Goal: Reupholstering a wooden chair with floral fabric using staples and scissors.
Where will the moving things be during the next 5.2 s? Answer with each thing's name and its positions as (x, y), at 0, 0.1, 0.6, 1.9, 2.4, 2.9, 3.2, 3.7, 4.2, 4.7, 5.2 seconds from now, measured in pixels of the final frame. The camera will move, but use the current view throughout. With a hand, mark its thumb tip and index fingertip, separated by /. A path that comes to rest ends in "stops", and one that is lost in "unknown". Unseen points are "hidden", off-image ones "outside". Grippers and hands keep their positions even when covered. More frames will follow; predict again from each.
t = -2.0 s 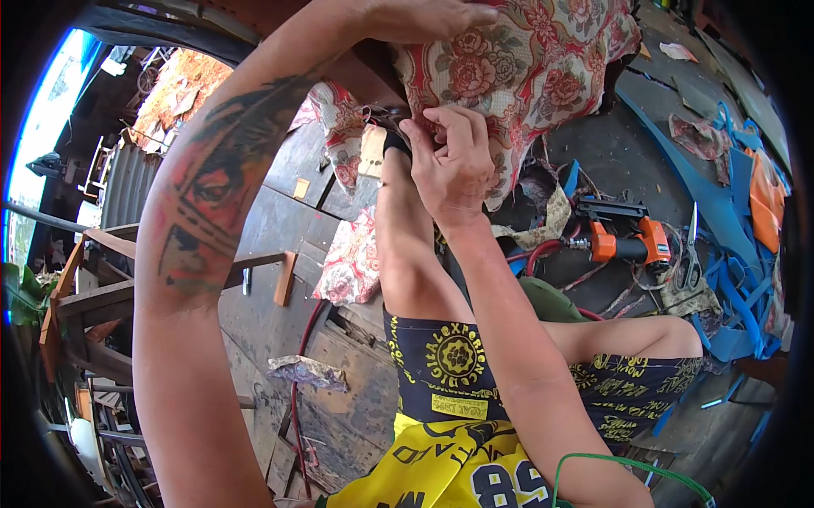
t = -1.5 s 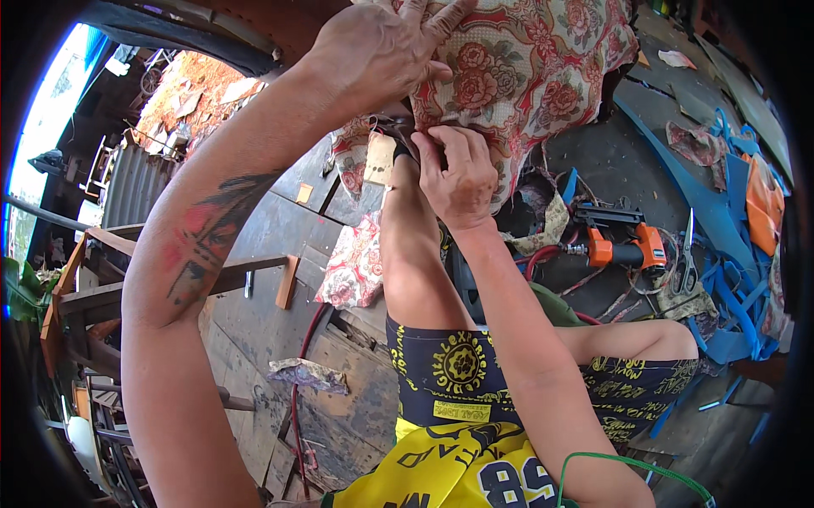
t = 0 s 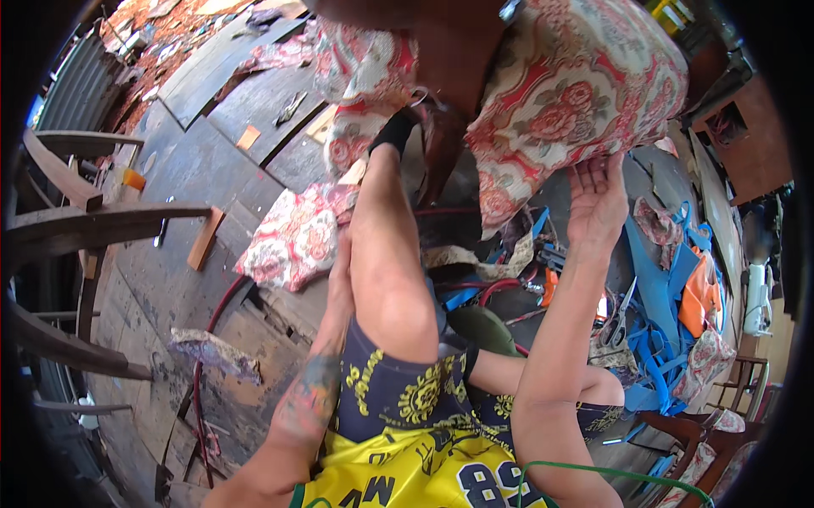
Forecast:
floral upholstery fabric: (566, 104) (564, 103) (575, 97) (561, 116) (548, 112) (562, 120) (566, 123) (572, 117) stops
left hand: (348, 255)/(378, 251) (347, 254)/(377, 250) (333, 154)/(349, 151) (364, 128)/(382, 120) (390, 201)/(402, 192) (500, 169)/(490, 169) (484, 161)/(491, 166) (487, 163)/(501, 165) (492, 158)/(491, 172) (495, 158)/(488, 150) (495, 148)/(485, 152)
right hand: (619, 153)/(603, 147) (615, 152)/(600, 147) (633, 151)/(618, 155) (619, 138)/(607, 137) (547, 196)/(515, 184) (507, 222)/(478, 249) (539, 194)/(540, 192) (512, 177)/(529, 162) (507, 171)/(525, 161) (506, 174)/(530, 163) (489, 182)/(521, 164)

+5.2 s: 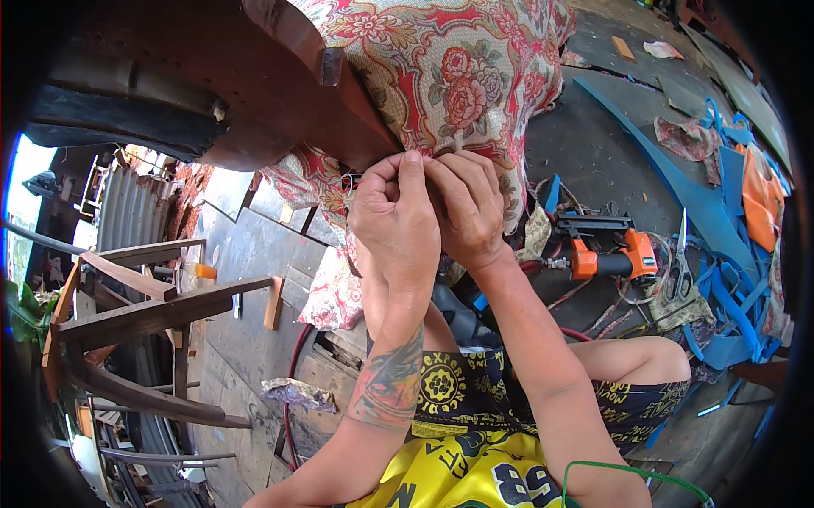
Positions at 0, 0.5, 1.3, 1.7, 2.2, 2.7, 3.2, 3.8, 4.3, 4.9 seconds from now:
floral upholstery fabric: (460, 84) (457, 85) (455, 86) (456, 82) (496, 111) (505, 117) (493, 134) (497, 145) (497, 137) (487, 145)
left hand: (408, 156)/(410, 162) (409, 152)/(411, 162) (401, 151)/(402, 163) (402, 175)/(399, 186) (482, 71)/(502, 5) (452, 124)/(502, 80) (433, 129)/(500, 99) (413, 132)/(488, 94) (398, 131)/(482, 96) (394, 112)/(471, 89)
right hand: (426, 185)/(430, 157) (424, 187)/(427, 158) (418, 180)/(425, 146) (418, 186)/(413, 153) (418, 177)/(415, 150) (416, 188)/(404, 152) (415, 186)/(409, 155) (415, 186)/(410, 155) (421, 183)/(405, 155) (623, 254)/(601, 271)

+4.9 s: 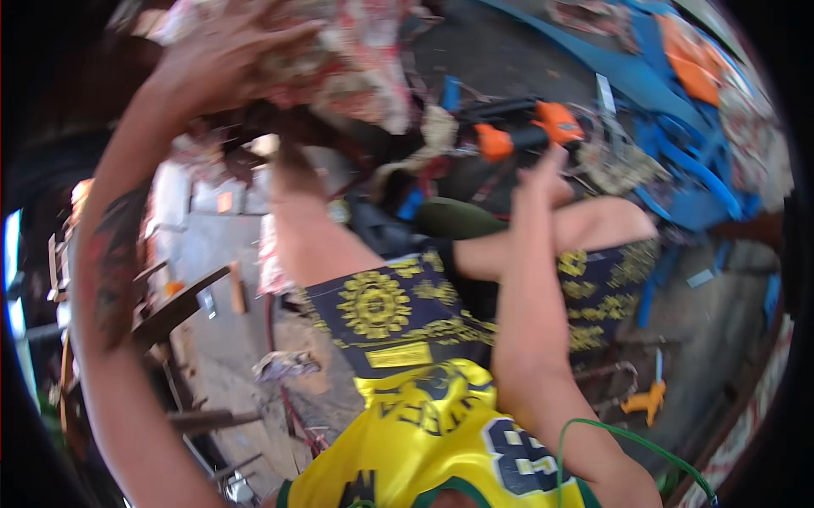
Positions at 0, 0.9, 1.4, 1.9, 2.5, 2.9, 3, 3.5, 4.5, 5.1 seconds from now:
orange pneumatic staple gun: (529, 130) (458, 96) (353, 130) (345, 135) (350, 139) (360, 136) (351, 139) (534, 102) (555, 129) (552, 130)
floral upholstery fabric: (350, 61) (335, 54) (338, 36) (336, 43) (346, 52) (352, 50) (347, 45) (333, 52) (294, 11) (294, 11)
left hand: (263, 65)/(317, 20) (275, 61)/(340, 18) (289, 59)/(341, 14) (277, 65)/(336, 19) (285, 60)/(337, 15) (281, 60)/(341, 13) (279, 62)/(343, 14) (280, 70)/(334, 23) (313, 120)/(327, 125) (340, 178)/(340, 176)
right hand: (551, 134)/(536, 158) (421, 120)/(432, 104) (337, 169)/(337, 146) (335, 174)/(326, 146) (348, 167)/(343, 126) (355, 169)/(351, 125) (352, 165)/(348, 122) (535, 79)/(531, 77) (557, 114)/(555, 127) (559, 116)/(592, 117)

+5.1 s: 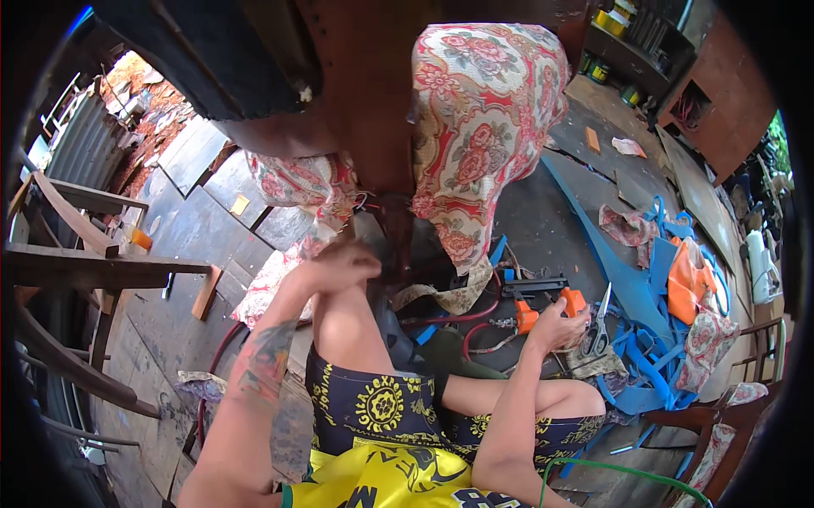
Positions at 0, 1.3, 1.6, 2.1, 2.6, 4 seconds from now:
floral upholstery fabric: (481, 137) (481, 137) (481, 137) (481, 137) (446, 179) (443, 125)
left hand: (367, 268)/(364, 265) (309, 208)/(312, 210) (219, 201)/(232, 204) (186, 84)/(209, 72) (225, 124)/(241, 123) (293, 266)/(289, 251)
right hand: (558, 298)/(582, 306) (447, 260)/(456, 245) (501, 238)/(508, 224) (465, 159)/(480, 128) (474, 183)/(473, 161) (471, 232)/(473, 219)

